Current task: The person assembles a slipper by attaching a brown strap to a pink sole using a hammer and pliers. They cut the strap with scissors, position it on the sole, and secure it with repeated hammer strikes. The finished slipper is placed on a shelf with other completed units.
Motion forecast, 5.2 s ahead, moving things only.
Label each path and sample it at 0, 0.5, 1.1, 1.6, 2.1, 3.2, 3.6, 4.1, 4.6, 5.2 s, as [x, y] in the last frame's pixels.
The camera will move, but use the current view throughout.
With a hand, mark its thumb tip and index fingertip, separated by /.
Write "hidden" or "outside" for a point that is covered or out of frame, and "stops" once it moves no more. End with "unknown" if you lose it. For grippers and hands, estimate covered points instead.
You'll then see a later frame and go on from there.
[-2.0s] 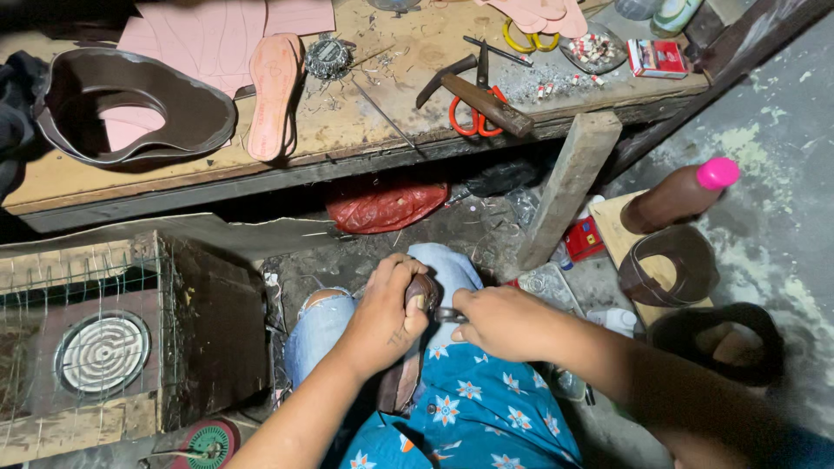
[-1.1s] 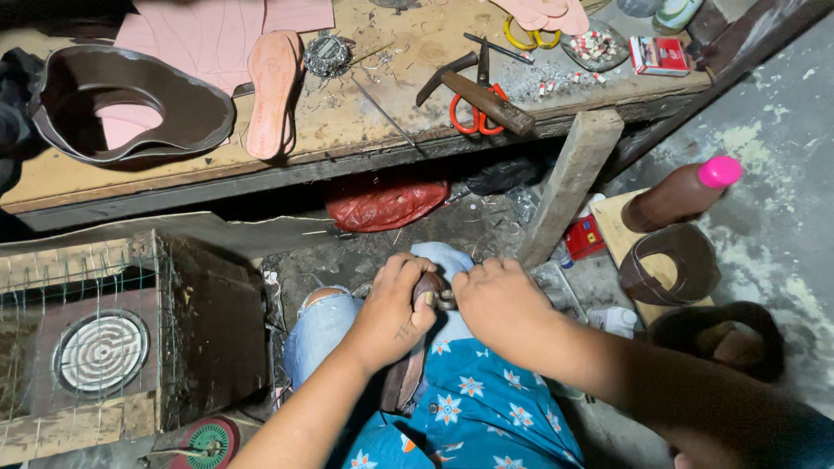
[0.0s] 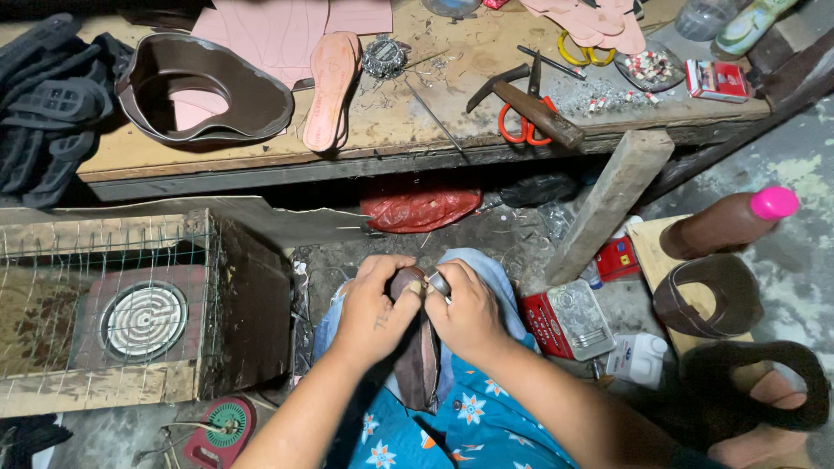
brown shoe on a wooden last: [416, 341] [413, 343] [430, 347] [434, 352] [433, 339] [408, 316] [409, 311] [410, 315] [406, 306] [403, 306]
metal pliers with grey handles: [440, 284] [436, 279] [464, 326] [465, 335] [482, 371] [524, 389] stops
wooden-handled hammer: [528, 108] [528, 108] [528, 108] [528, 108] [528, 108] [558, 149] [541, 291] [516, 314] [506, 271] [501, 302]
left hand: [411, 292]/[409, 265] [402, 294]/[402, 267] [434, 325]/[438, 287] [444, 332]/[443, 298] [436, 317]/[423, 277] [460, 307]/[444, 292] [461, 301]/[450, 287] [464, 303]/[458, 288] [464, 325]/[448, 278] [457, 322]/[432, 284]
right hand: [435, 288]/[438, 270] [429, 286]/[435, 270] [477, 354]/[473, 327] [499, 357]/[498, 343] [493, 389]/[496, 367] [573, 210]/[552, 201] [524, 298]/[525, 315] [511, 320]/[518, 310] [501, 306]/[488, 279] [507, 322]/[522, 306]

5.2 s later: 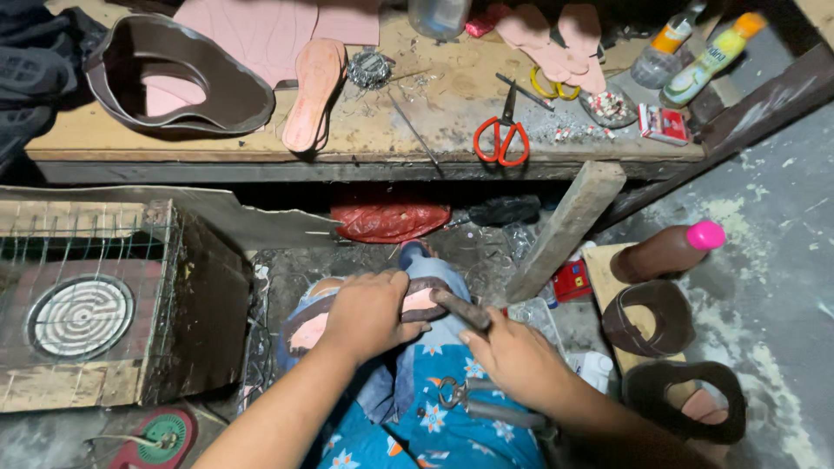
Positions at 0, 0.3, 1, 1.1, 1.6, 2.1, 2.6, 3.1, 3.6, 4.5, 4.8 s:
brown shoe on a wooden last: [369, 314] [370, 313] [372, 315] [370, 315] [365, 311] [370, 313] [359, 311] [383, 293] [374, 305] [343, 360] [343, 360]
wooden-handled hammer: [467, 313] [599, 352] [540, 333] [447, 312] [481, 287] [449, 294] [508, 286] [502, 309] [444, 310] [413, 292] [400, 289]
left hand: [421, 331]/[400, 293] [424, 332]/[402, 295] [421, 333]/[400, 296] [423, 332]/[400, 293] [414, 329]/[393, 287] [406, 333]/[381, 297] [432, 320]/[410, 278] [416, 314]/[379, 263] [403, 325]/[363, 271] [270, 265]/[314, 265] [282, 263]/[313, 272]
right hand: [470, 333]/[485, 319] [508, 339]/[504, 300] [481, 341]/[482, 322] [459, 337]/[465, 311] [485, 330]/[499, 311] [467, 342]/[476, 315] [509, 313]/[509, 281] [505, 358]/[508, 305] [473, 350]/[464, 295] [425, 309]/[418, 258] [415, 321]/[414, 265]

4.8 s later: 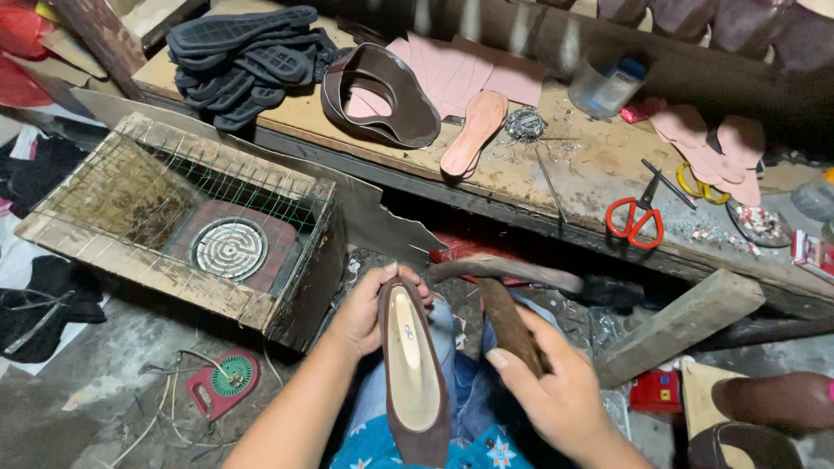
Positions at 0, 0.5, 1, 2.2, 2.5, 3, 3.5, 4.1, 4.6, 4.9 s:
brown shoe on a wooden last: [413, 369] [429, 349] [458, 325] [468, 362] [465, 365] [461, 363] [465, 361] [473, 333] stops
wooden-handled hammer: [508, 319] [528, 336] [533, 367] [536, 374] [574, 380] [562, 392] [580, 381] [570, 383] [545, 345] [535, 325]
left hand: [393, 263]/[414, 279] [369, 254]/[394, 269] [414, 279]/[420, 296] [412, 283]/[429, 273] [396, 280]/[413, 270] [387, 282]/[404, 274] [448, 389]/[465, 340] [455, 348]/[476, 320] stops
right hand: [500, 358]/[513, 306] [514, 373]/[515, 359] [537, 405]/[541, 369] [538, 413]/[549, 367] [575, 424]/[587, 379] [564, 435]/[575, 389] [572, 415]/[586, 373] [571, 416]/[589, 377] [546, 383]/[559, 340] [539, 354]/[546, 311]

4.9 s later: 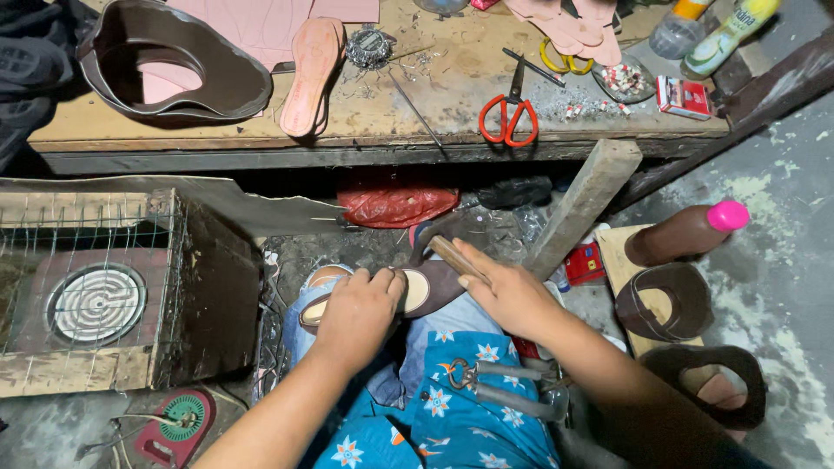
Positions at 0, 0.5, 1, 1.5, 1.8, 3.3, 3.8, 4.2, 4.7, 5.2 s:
brown shoe on a wooden last: [397, 292] [395, 289] [397, 289] [397, 292] [394, 284] [394, 274] [401, 297] stops
wooden-handled hammer: [453, 255] [501, 284] [522, 286] [514, 266] [509, 274] [511, 279] [531, 274] [508, 278] [508, 277] [517, 324]
left hand: [389, 307]/[397, 278] [398, 318]/[381, 283] [397, 318]/[383, 277] [396, 318]/[381, 271] [399, 295]/[369, 280] [389, 245]/[357, 256] [399, 305]/[364, 276] [375, 336]/[385, 269] [376, 334]/[382, 271] [377, 343]/[382, 271]
right hand: [465, 282]/[461, 238] [507, 314]/[510, 278] [521, 317]/[526, 287] [515, 300]/[520, 265] [513, 308]/[520, 269] [511, 315]/[521, 281] [530, 303]/[539, 268] [519, 319]/[526, 271] [518, 313]/[526, 273] [519, 322]/[512, 300]

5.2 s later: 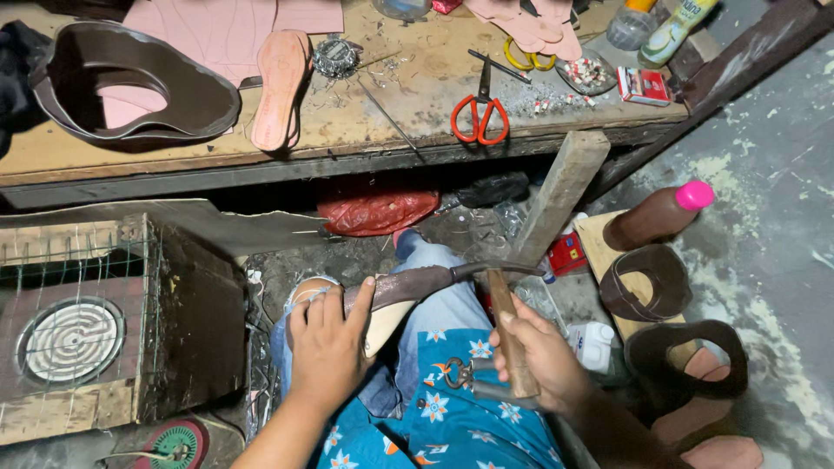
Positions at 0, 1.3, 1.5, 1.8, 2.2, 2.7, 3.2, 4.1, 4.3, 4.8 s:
brown shoe on a wooden last: [384, 300] [393, 307] [416, 344] [428, 351] [367, 275] [333, 253] [391, 270] [349, 294] [360, 343] [304, 364]
wooden-handled hammer: [507, 319] [474, 118] stops
left hand: [370, 352]/[369, 278] [347, 292]/[408, 291] [394, 304]/[445, 318] [400, 315]/[446, 327] [331, 273]/[367, 254] [290, 254]/[349, 233] [308, 253]/[377, 253] [314, 278]/[359, 273] [331, 311]/[378, 311] [233, 310]/[278, 304]
right hand: [508, 317]/[500, 296] [424, 204]/[407, 187] [417, 300]/[394, 273] [419, 285]/[410, 297] [441, 260]/[418, 256] [375, 322]/[358, 290] [437, 175]/[411, 152] [420, 295]/[412, 253] [415, 273]/[394, 231] [390, 401]/[364, 372]

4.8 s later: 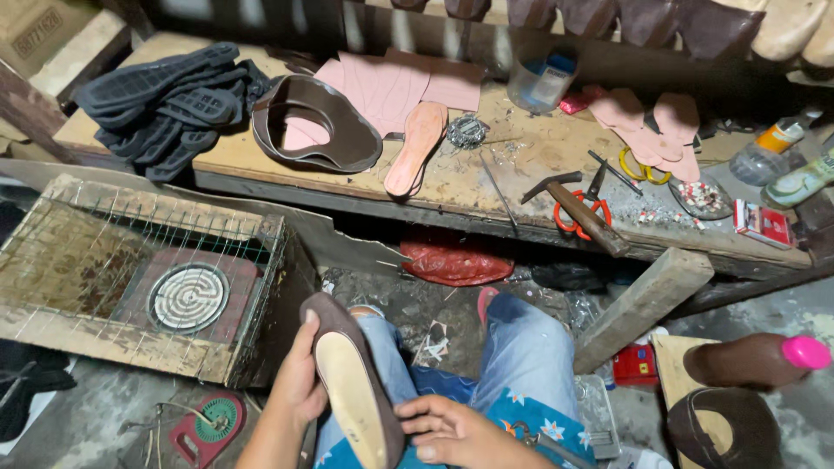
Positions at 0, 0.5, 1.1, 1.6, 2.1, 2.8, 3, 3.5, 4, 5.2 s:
brown shoe on a wooden last: [352, 384] [365, 403] [337, 368] [325, 354] [360, 358] [345, 341] [328, 340] [339, 332] [390, 372] [389, 340]
metal pliers with grey handles: [547, 444] [473, 402] [403, 362] [362, 411] [394, 416] [395, 390] [453, 314] [484, 189] [486, 199] [486, 199]
left hand: [311, 313]/[347, 321] [342, 331]/[365, 341] [290, 306]/[329, 300] [287, 320]/[323, 307] [348, 347]/[377, 335] [313, 301]/[348, 296] [266, 298]/[310, 285] [315, 303]/[305, 277] [322, 295]/[350, 280] [392, 319]/[364, 286]
right hand: [422, 451]/[404, 412] outside/[567, 440] [416, 388]/[393, 360] [379, 417]/[357, 417] [404, 406]/[381, 415] [375, 389]/[373, 401] [436, 303]/[433, 313] [472, 203]/[488, 169] [409, 392]/[386, 371] [397, 145]/[402, 149]

